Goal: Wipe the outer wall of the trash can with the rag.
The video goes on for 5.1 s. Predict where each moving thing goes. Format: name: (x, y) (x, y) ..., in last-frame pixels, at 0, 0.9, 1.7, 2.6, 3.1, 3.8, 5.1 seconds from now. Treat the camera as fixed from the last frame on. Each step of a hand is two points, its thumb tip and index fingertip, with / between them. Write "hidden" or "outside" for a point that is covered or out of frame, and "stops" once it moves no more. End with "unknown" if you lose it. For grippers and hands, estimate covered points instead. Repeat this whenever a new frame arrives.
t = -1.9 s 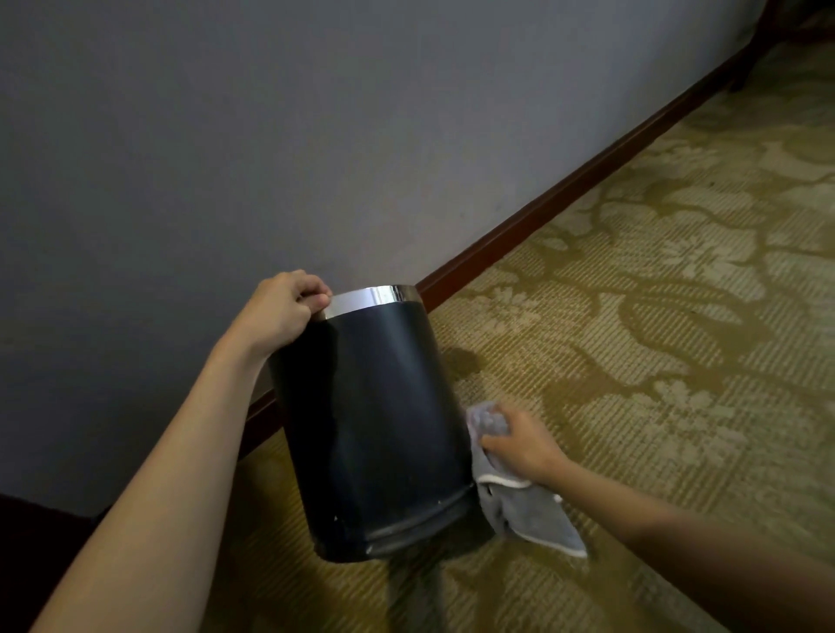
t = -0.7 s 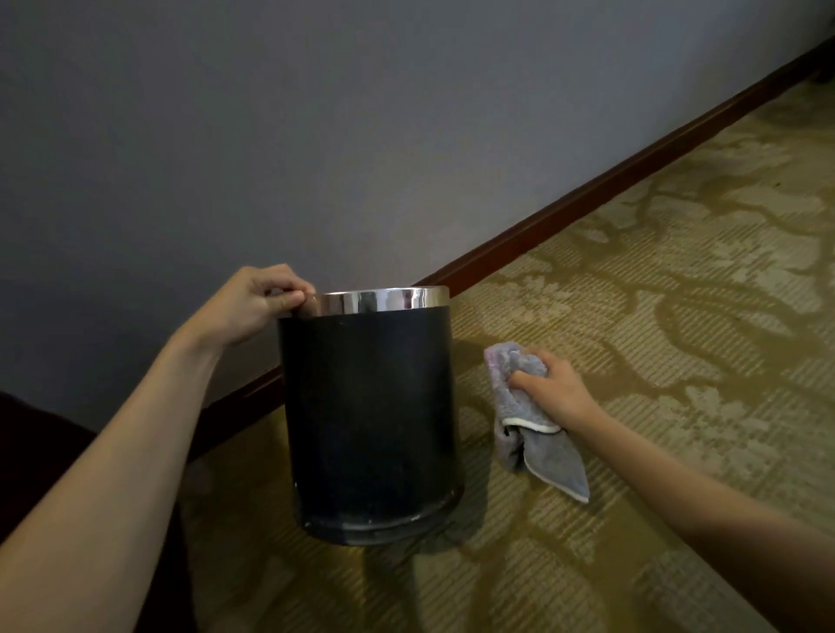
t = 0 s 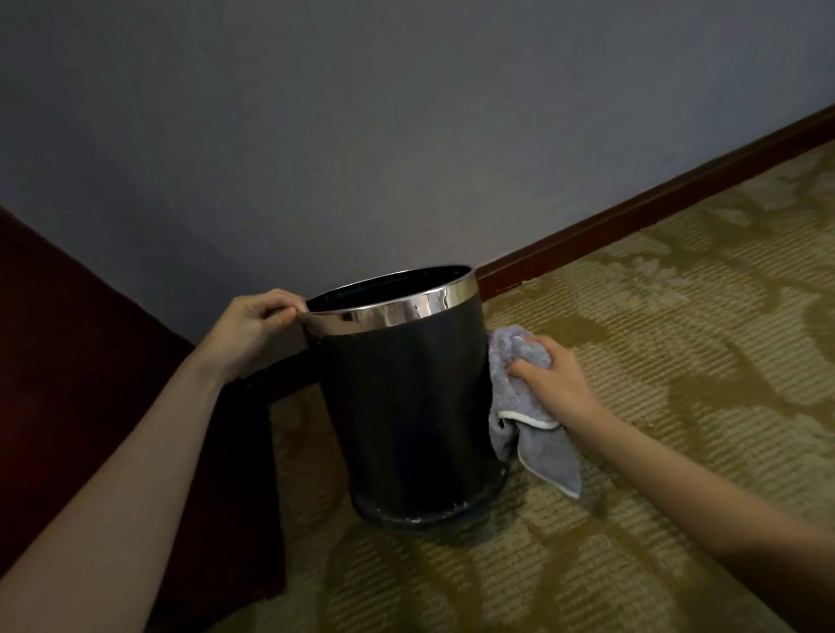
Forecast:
black trash can with chrome rim: (407, 397) (430, 359) (437, 334) (514, 325) (542, 313) (547, 292) (570, 282)
gray and purple rag: (528, 407) (465, 405) (496, 376) (568, 355) (642, 344) (652, 297) (656, 273)
left hand: (295, 313)/(305, 317) (352, 269)/(366, 278) (382, 257)/(378, 272) (529, 211)/(503, 239) (499, 205)/(508, 228) (495, 234)/(500, 232) (581, 229)/(571, 236)
right hand: (508, 364)/(508, 345) (427, 474)/(401, 445) (471, 437)/(442, 397) (533, 413)/(526, 350) (604, 379)/(615, 322) (609, 296)/(629, 251) (614, 274)/(634, 221)

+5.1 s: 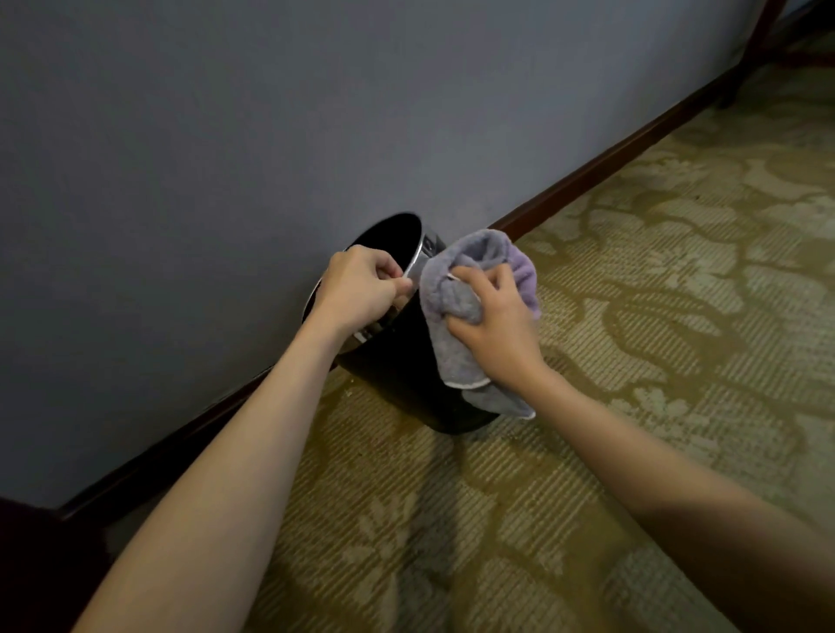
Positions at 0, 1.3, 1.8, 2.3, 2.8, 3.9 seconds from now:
black trash can with chrome rim: (411, 329) (369, 346) (357, 352) (360, 351) (361, 349) (363, 342)
gray and purple rag: (478, 311) (493, 422) (393, 347) (435, 341) (477, 415) (422, 412)
left hand: (411, 280)/(403, 288) (326, 304)/(328, 312) (316, 309)/(311, 324) (319, 309)/(317, 320) (306, 313)/(305, 325) (329, 292)/(330, 302)
right hand: (446, 315)/(453, 269) (469, 408)/(474, 374) (360, 349)/(363, 301) (403, 328)/(412, 295) (448, 413)/(451, 377) (402, 419)/(398, 379)

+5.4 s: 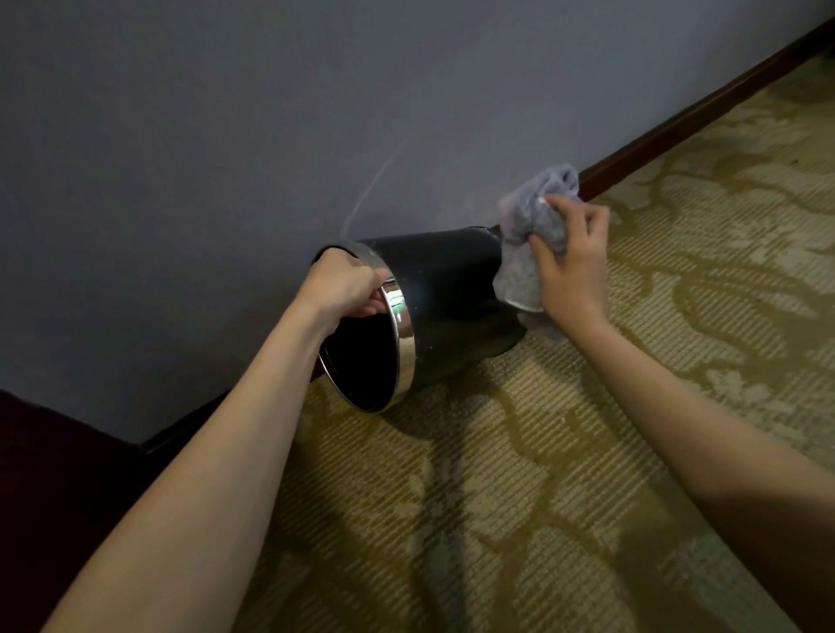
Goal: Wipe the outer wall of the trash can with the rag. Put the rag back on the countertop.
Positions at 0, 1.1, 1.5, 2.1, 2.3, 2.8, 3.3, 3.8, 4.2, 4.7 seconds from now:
black trash can with chrome rim: (423, 311) (451, 296) (466, 307) (504, 304) (533, 309) (544, 319) (555, 306) (555, 306) (555, 306) hidden
gray and purple rag: (538, 245) (548, 285) (533, 247) (628, 316) (660, 293) (778, 277) (724, 125) hidden hidden hidden
left hand: (382, 266)/(381, 286) (444, 275)/(426, 290) (435, 297)/(414, 302) (513, 271)/(505, 279) (608, 268)/(594, 268) (675, 305)/(659, 309) (560, 140)/(573, 141) unknown
right hand: (534, 237)/(550, 201) (523, 268)/(536, 233) (505, 234)/(510, 194) (611, 273)/(622, 256) (663, 242)/(677, 222) (779, 225)/(798, 186) (726, 75)/(747, 17) unknown

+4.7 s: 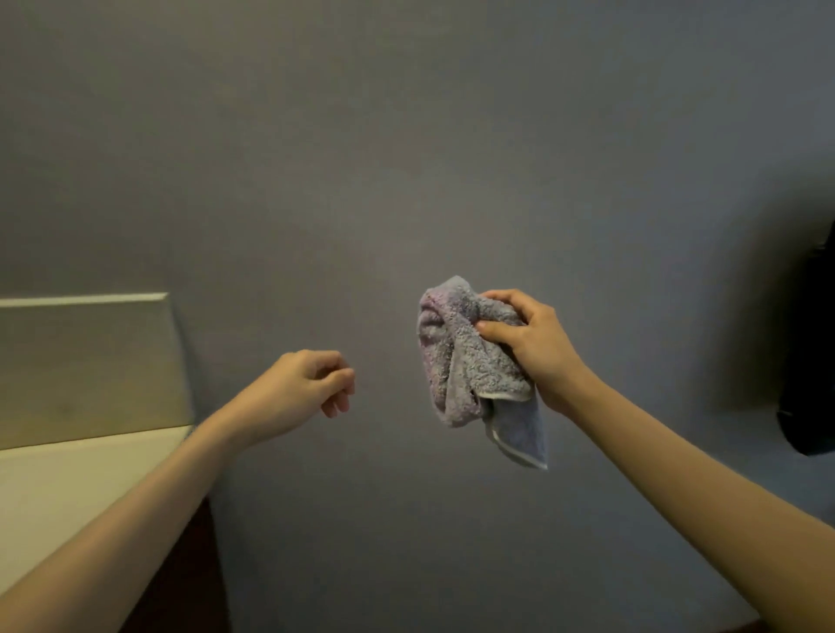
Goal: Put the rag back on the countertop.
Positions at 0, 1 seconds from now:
gray and purple rag: (478, 363) (60, 414)
left hand: (350, 372)/(349, 396) outside
right hand: (476, 327)/(475, 303) (70, 358)/(69, 351)

